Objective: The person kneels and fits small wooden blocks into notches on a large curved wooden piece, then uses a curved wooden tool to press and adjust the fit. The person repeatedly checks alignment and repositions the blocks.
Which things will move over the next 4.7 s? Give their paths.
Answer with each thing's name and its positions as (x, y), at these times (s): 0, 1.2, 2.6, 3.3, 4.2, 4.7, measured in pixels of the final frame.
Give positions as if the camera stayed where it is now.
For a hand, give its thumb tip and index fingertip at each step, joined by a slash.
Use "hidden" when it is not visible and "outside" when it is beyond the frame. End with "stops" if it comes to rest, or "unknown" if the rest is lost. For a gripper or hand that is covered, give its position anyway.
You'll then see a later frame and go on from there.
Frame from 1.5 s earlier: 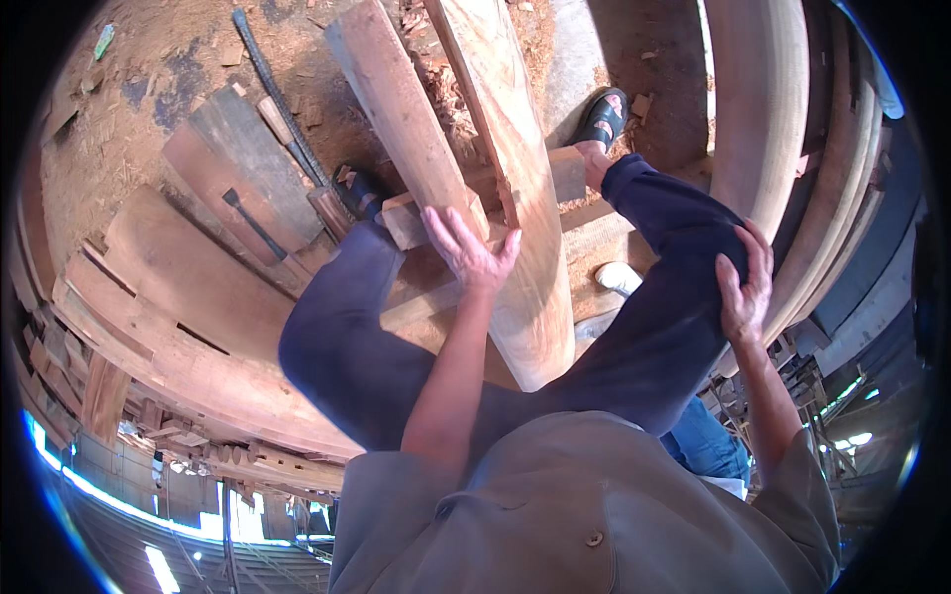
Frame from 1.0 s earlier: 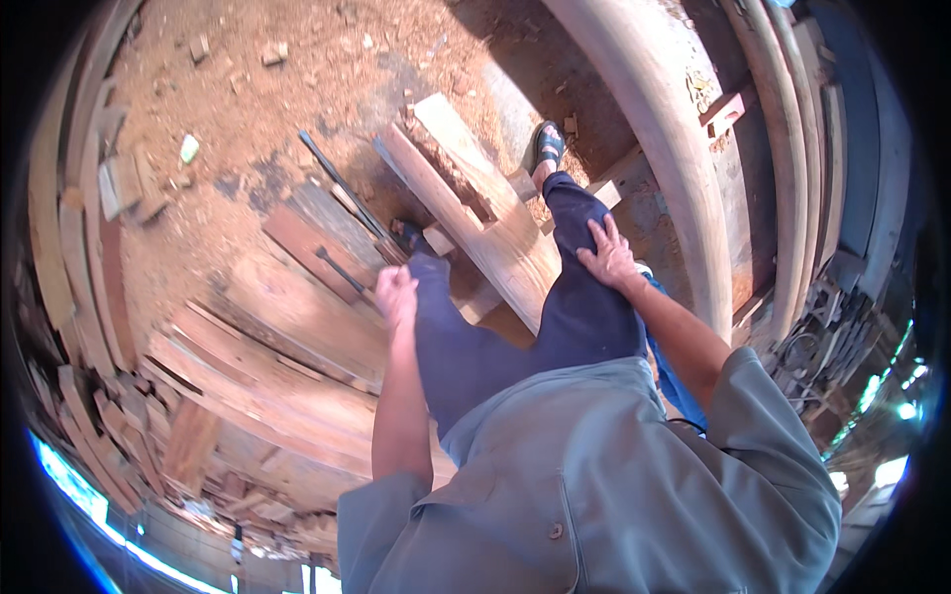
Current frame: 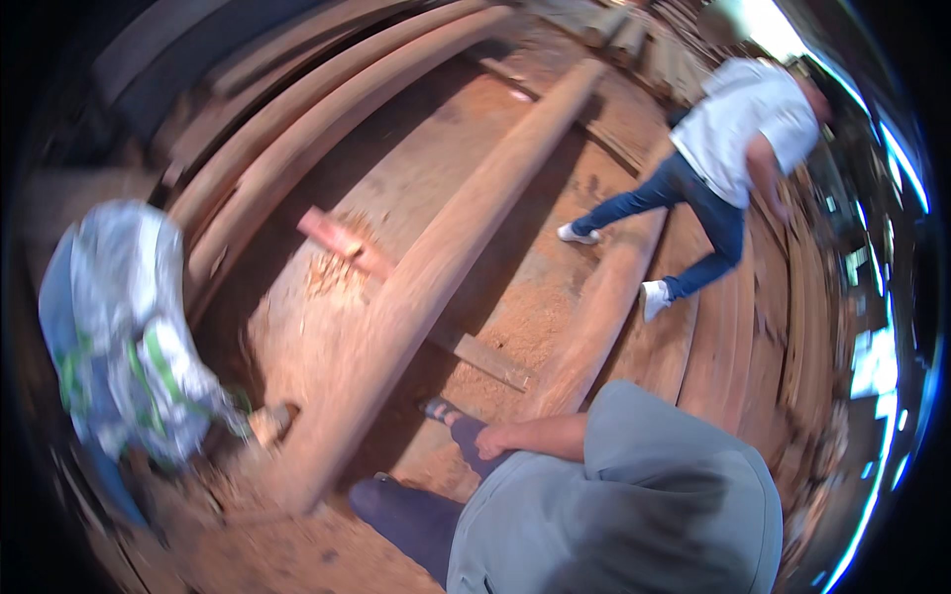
large curved wooden beam with slotted end: (602, 312) (602, 312) (602, 312) (517, 402) (510, 401) (541, 369)
left hand: (414, 512)/(410, 508) (360, 388)/(356, 393) (451, 510)/(443, 494) (449, 501)/(433, 476) stops
right hand: (483, 459)/(488, 452) (478, 515)/(470, 520) (481, 554)/(478, 555) (479, 518)/(465, 517) (479, 520)/(467, 521) (487, 515)/(475, 516)

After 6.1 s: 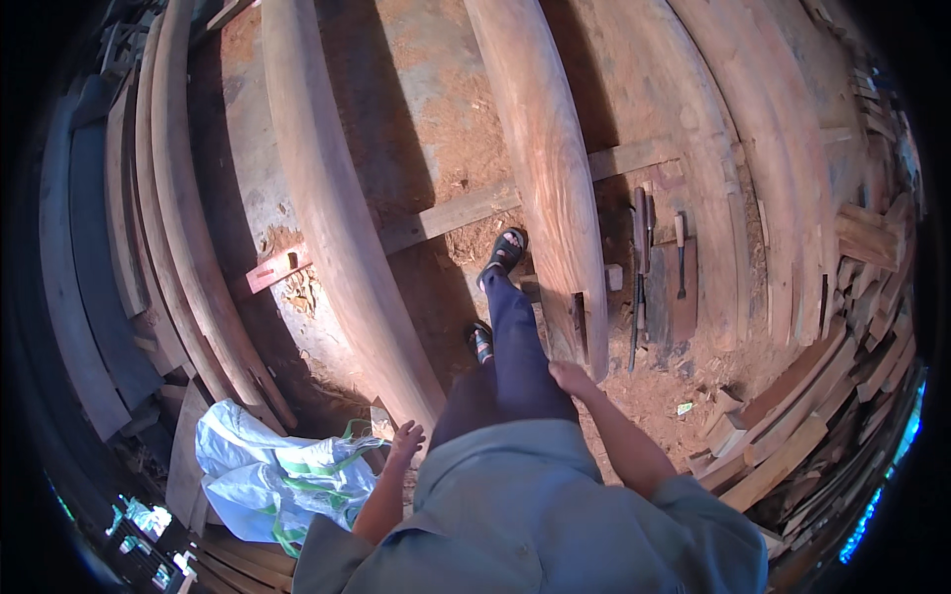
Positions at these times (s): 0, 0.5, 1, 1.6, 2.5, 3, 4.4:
small wooden chock: hidden hidden (524, 206) (484, 159) hidden hidden hidden
left hand: (419, 425)/(412, 420) (368, 318)/(364, 320) (413, 168)/(408, 154) (420, 160)/(417, 155) (300, 131)/(299, 139) (312, 13)/(309, 25) outside
right hand: (546, 364)/(551, 358) (535, 287)/(541, 287) (517, 211)/(534, 231) (474, 174)/(503, 177) (439, 88)/(440, 104) outside outside

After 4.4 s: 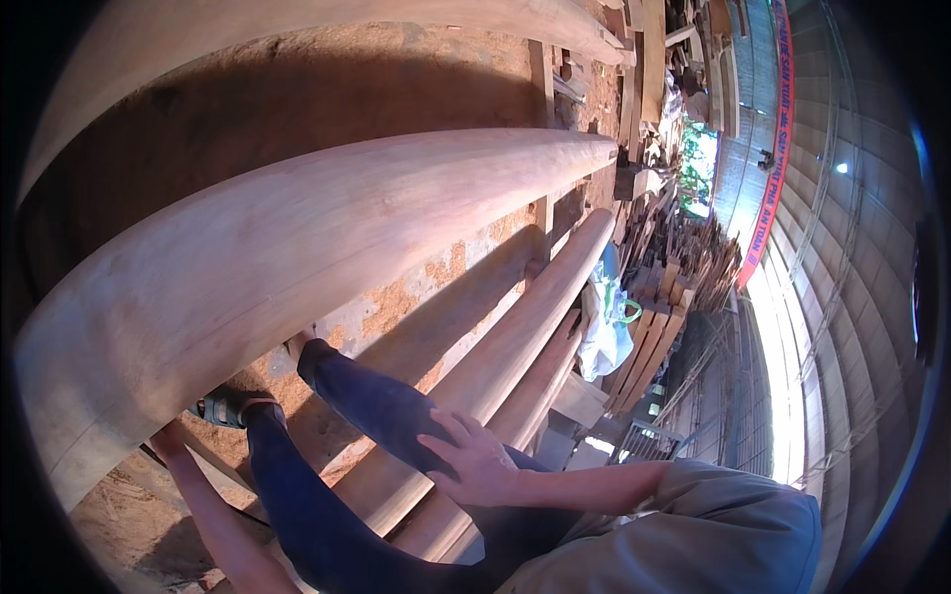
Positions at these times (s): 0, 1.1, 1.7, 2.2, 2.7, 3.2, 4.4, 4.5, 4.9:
large curved wooden beam with slotted end: (297, 238) (297, 238) (297, 238) (297, 238) (297, 238) (297, 238) (564, 156) (563, 158) (552, 151)
narrow wooden wedge: hidden (424, 343) (503, 200) (503, 200) hidden hidden hidden hidden hidden
left hand: (138, 398)/(139, 387) (509, 354)/(491, 362) (507, 274)/(491, 269) (580, 253)/(568, 254) (608, 211)/(599, 213) (633, 199)/(628, 200) (585, 171)/(578, 170) (582, 172)/(577, 169) (583, 164)/(577, 158)
right hand: (437, 476)/(425, 437) (530, 422)/(517, 409) (549, 419)/(532, 420) (588, 338)/(579, 337) (602, 304)/(597, 304) (623, 234)/(620, 235) (602, 147)/(595, 130) (603, 141)/(592, 130) (591, 124)/(584, 124)

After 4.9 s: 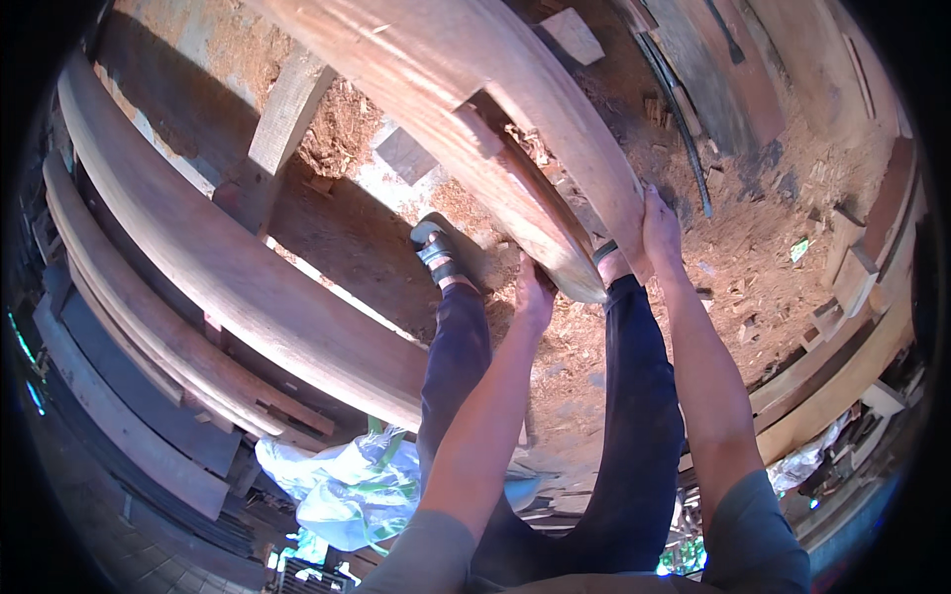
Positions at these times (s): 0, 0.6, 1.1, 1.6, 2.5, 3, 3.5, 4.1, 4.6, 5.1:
large curved wooden beam with slotted end: (438, 74) (376, 121) (269, 50) (282, 51) (431, 14) (436, 67) (337, 110) (331, 178) (355, 147) (344, 136)
left hand: (523, 249)/(542, 241) (454, 299)/(472, 289) (439, 303)/(450, 295) (442, 312)/(450, 305) (562, 230)/(568, 225) (548, 225)/(562, 228) (458, 287)/(467, 267) (421, 293)/(439, 276) (440, 299)/(463, 283) (435, 298)/(449, 280)
right hand: (650, 186)/(645, 196) (564, 256)/(568, 248) (514, 307)/(545, 249) (516, 308)/(545, 245) (675, 165)/(668, 176) (639, 231)/(648, 230) (589, 285)/(609, 251) (513, 324)/(537, 281) (549, 280)/(568, 238) (546, 267)/(564, 231)

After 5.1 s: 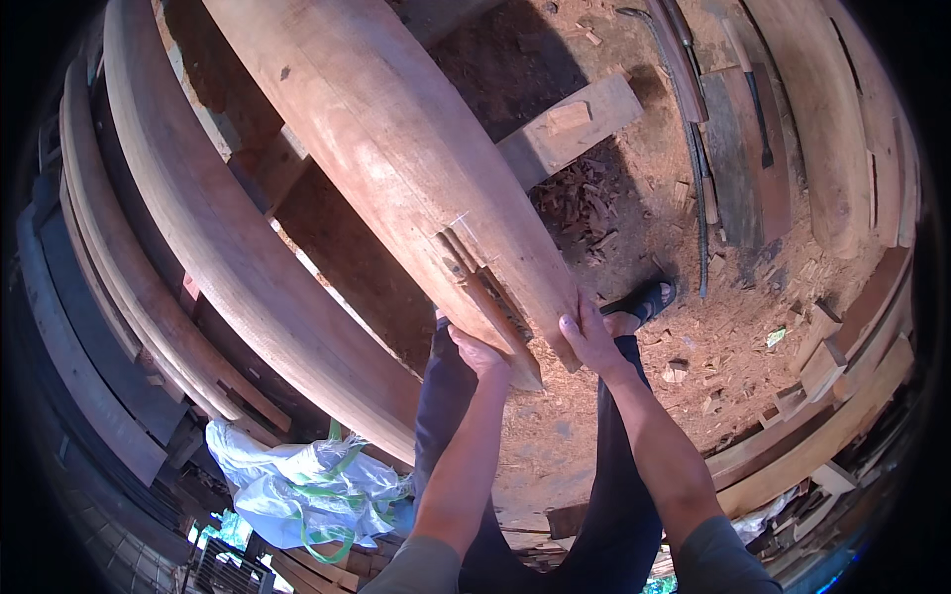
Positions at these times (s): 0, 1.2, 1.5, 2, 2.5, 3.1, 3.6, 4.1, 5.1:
large curved wooden beam with slotted end: (394, 141) (410, 178) (412, 181) (426, 191) (411, 184) (406, 196) (394, 165) (411, 175) (411, 175)
rectangular wooden support block: (562, 134) (560, 147) (560, 149) (552, 152) (552, 152) (552, 137) (551, 150) (535, 163) (503, 136)
small flat wooden wedge: (568, 116) (568, 116) (568, 116) (547, 123) (619, 206) hidden hidden hidden (558, 179)
left hand: (447, 325)/(459, 310) (455, 327)/(464, 317) (453, 327)/(463, 315) (453, 326)/(468, 312) (452, 322)/(469, 314) (435, 290)/(434, 274) (424, 254)/(423, 242) (394, 225)/(409, 219) (360, 253)/(371, 236)
right hand: (562, 318)/(582, 287) (602, 123)/(624, 93) (606, 131)/(627, 103) (579, 121)/(578, 99) (629, 194)/(632, 188) (598, 102)/(589, 91) (576, 125)/(570, 109) (539, 156)/(535, 147) (556, 169)/(570, 139)

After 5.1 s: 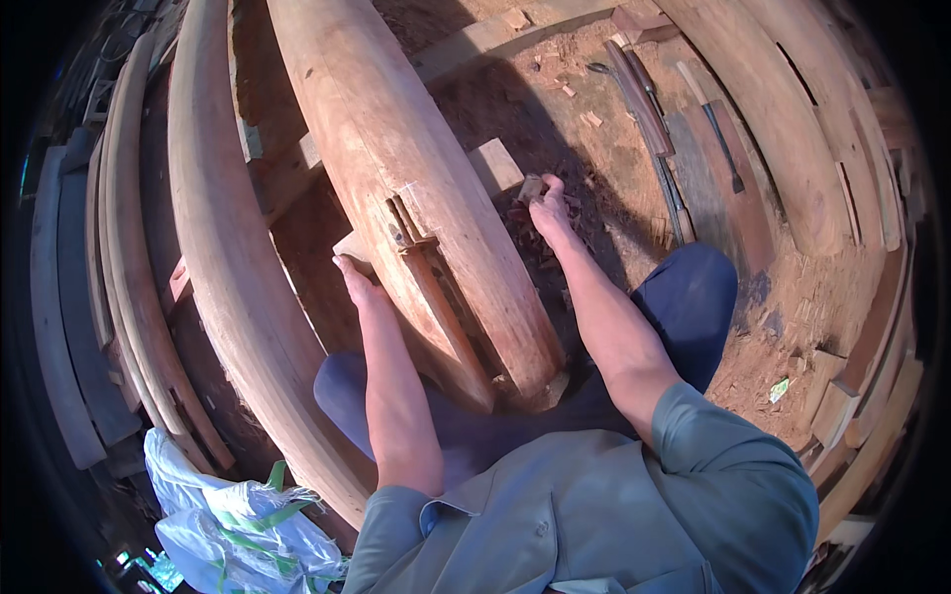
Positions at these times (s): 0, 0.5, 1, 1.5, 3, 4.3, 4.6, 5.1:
rectangular wooden support block: (487, 169) (495, 162) (492, 167) (493, 168) (495, 170) (474, 172) stops
right hand: (534, 199)/(549, 175) (523, 177)/(519, 172) (527, 158)/(505, 155) (522, 152)/(502, 155) (504, 159)/(482, 177) (473, 172)/(456, 187) (467, 171)/(448, 185) unknown

